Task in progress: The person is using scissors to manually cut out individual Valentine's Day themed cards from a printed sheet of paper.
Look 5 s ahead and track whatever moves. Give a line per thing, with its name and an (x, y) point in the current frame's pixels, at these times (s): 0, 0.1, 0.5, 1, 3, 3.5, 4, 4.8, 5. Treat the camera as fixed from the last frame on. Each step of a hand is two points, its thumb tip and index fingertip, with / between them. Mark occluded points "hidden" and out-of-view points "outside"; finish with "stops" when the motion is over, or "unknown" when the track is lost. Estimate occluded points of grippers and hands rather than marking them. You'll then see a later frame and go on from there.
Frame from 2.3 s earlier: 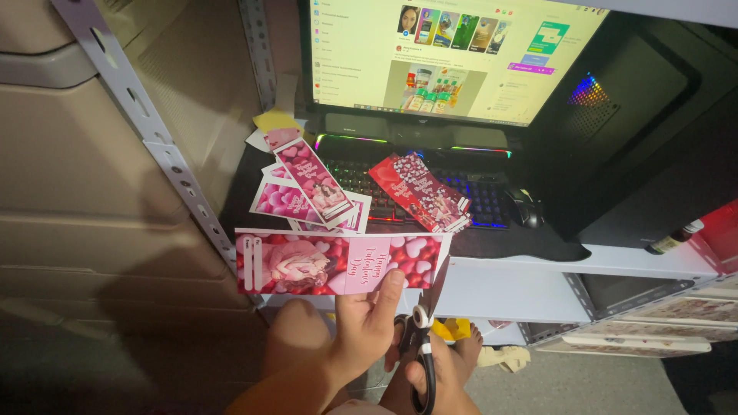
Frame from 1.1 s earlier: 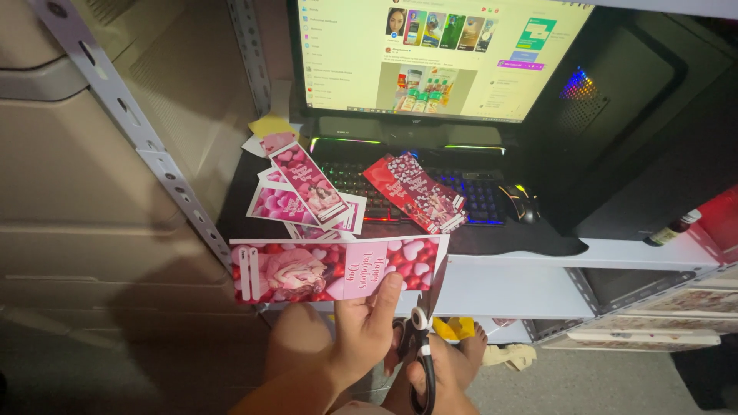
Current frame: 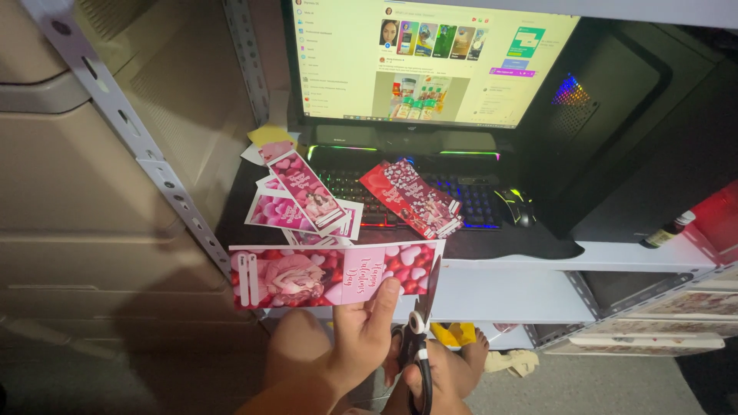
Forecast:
black-handled scissors: (417, 325) (417, 325) (418, 325) (420, 324) (437, 328) (434, 331) (441, 321) (431, 321) (429, 321)
pink Valentine's card with rose and hearts: (334, 274) (334, 274) (335, 273) (337, 272) (386, 251) (387, 255) (393, 246) (353, 270) (351, 273)
right hand: (424, 367)/(392, 376) (421, 365)/(392, 376) (426, 363)/(395, 376) (426, 367)/(395, 375) (425, 377)/(404, 361) (426, 383)/(403, 370) (424, 367)/(421, 350) (425, 365)/(401, 356) (422, 363)/(400, 355)

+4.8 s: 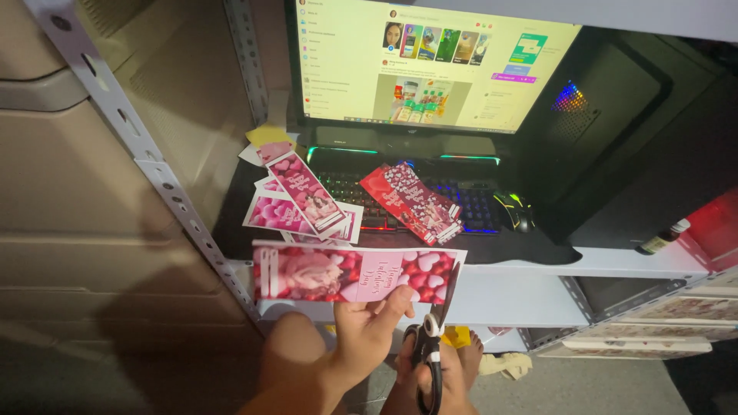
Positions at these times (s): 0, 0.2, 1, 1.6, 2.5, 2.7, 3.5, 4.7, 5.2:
black-handled scissors: (432, 326) (430, 326) (427, 324) (427, 321) (423, 320) (415, 326) (414, 336) stops
pink Valentine's card with rose and hearts: (355, 274) (353, 278) (350, 276) (353, 278) (371, 225) (356, 198) (394, 193) (407, 197) (407, 197)
left hand: (405, 292)/(409, 297) (405, 292)/(405, 299) (402, 289)/(403, 289) (404, 290)/(404, 302) (384, 276)/(321, 202) (367, 258)/(371, 243) (404, 275)/(404, 240) (405, 280)/(411, 244) (404, 280)/(410, 244)
right hand: (427, 371)/(401, 361) (423, 369)/(400, 360) (414, 362)/(396, 375) (414, 359)/(394, 377) (441, 344)/(402, 351) (418, 366)/(392, 378) (413, 385)/(391, 386) (410, 381)/(392, 375) (412, 382)/(394, 385)

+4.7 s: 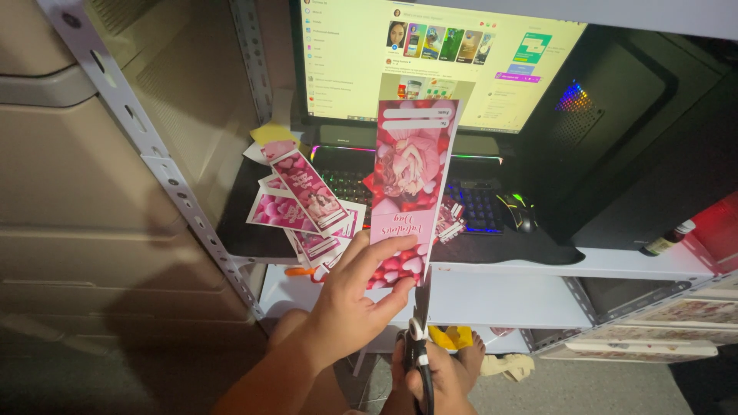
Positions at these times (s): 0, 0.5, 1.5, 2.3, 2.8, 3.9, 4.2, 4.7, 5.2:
pink Valentine's card with rose and hearts: (409, 194) (409, 194) (413, 194) (416, 194) (423, 202) (421, 221) (423, 224) (427, 235) (422, 232)
left hand: (406, 277)/(412, 240) (406, 277)/(411, 240) (413, 280)/(417, 242) (416, 279)/(421, 240) (420, 286)/(426, 247) (415, 275)/(418, 246) (416, 275)/(417, 245) (418, 285)/(421, 256) (417, 284)/(419, 254)

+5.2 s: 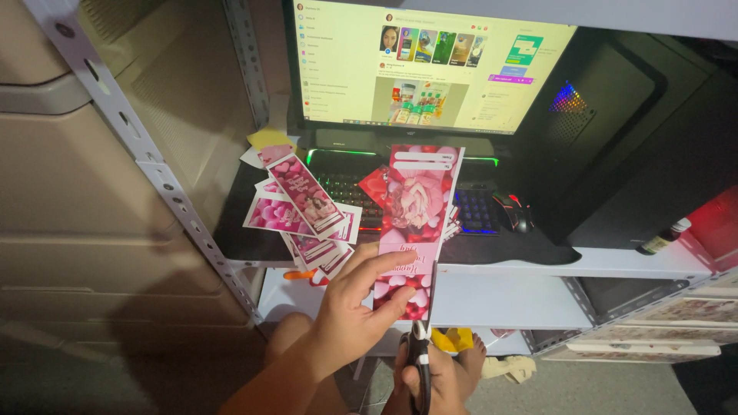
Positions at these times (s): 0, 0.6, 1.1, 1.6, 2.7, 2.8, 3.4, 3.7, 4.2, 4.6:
black-handled scissors: (420, 333) (420, 342) (418, 343) (421, 352) (426, 366) (426, 368) (428, 378) stops
pink Valentine's card with rose and hearts: (414, 233) (414, 253) (410, 252) (416, 260) (412, 280) (412, 280) (415, 291) (410, 288) (412, 304) (411, 303)
left hand: (410, 285)/(411, 255) (407, 283)/(408, 254) (404, 283)/(405, 255) (406, 290)/(408, 262) (408, 288)/(412, 260) (409, 289)/(412, 261) (410, 297)/(415, 269) stops
right hand: (406, 373)/(395, 372) (400, 370)/(395, 364) (399, 370)/(395, 367) (397, 366)/(395, 364) (404, 362)/(401, 339) (402, 364)/(399, 339) (403, 343)/(407, 336) (400, 347)/(405, 336) (407, 350)/(412, 341) (407, 353)/(413, 341)

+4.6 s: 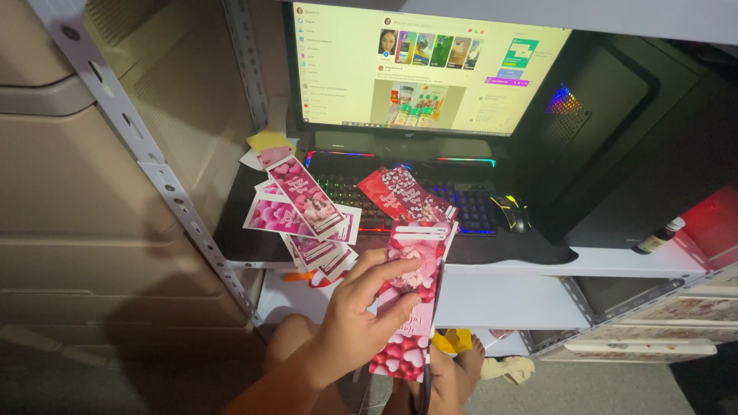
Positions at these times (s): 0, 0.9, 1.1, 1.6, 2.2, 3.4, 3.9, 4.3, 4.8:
black-handled scissors: (427, 373) (433, 357) (425, 362) (429, 363) (433, 340) (428, 343) stops
pink Valentine's card with rose and hearts: (411, 301) (412, 311) (400, 315) (405, 328) (405, 336) (394, 337) (398, 346) (398, 342) (395, 337)
left hand: (414, 294)/(416, 263) (417, 304)/(418, 270) (414, 291)/(416, 260) (414, 296)/(418, 268) (415, 307)/(422, 276) (405, 307)/(410, 280) (408, 317)/(413, 285) (408, 313)/(413, 283) (406, 310)/(409, 279)
right hand: (407, 351)/(413, 338) (427, 347)/(434, 346) (399, 375)/(410, 342) (403, 341)/(409, 343) (408, 335)/(406, 345) (397, 361)/(401, 363) (403, 357)/(399, 361) (404, 358)/(402, 354) (407, 339)/(396, 354)

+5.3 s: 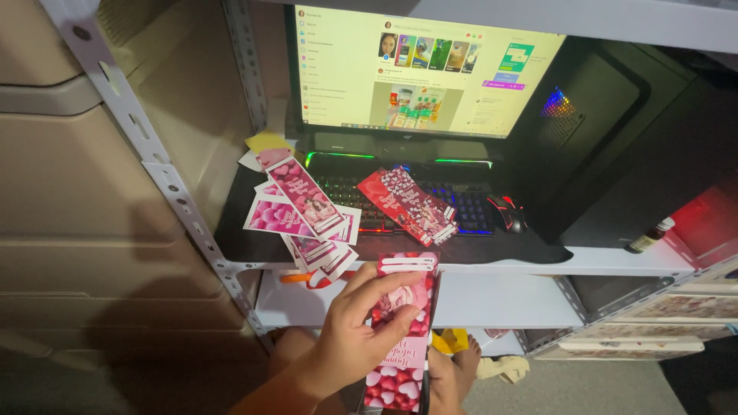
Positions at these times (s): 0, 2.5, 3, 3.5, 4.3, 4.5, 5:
black-handled scissors: (430, 339) hidden (433, 337) (462, 320) (534, 317) (537, 310) (504, 296)
pink Valentine's card with rose and hearts: (401, 331) (400, 339) (403, 339) (383, 314) (393, 345) (396, 306) (382, 277)
left hand: (412, 304)/(415, 273) (411, 312)/(416, 279) (413, 315)/(419, 281) (388, 297)/(388, 261) (358, 367)/(391, 311) (337, 301)/(342, 257) (331, 253)/(329, 235)

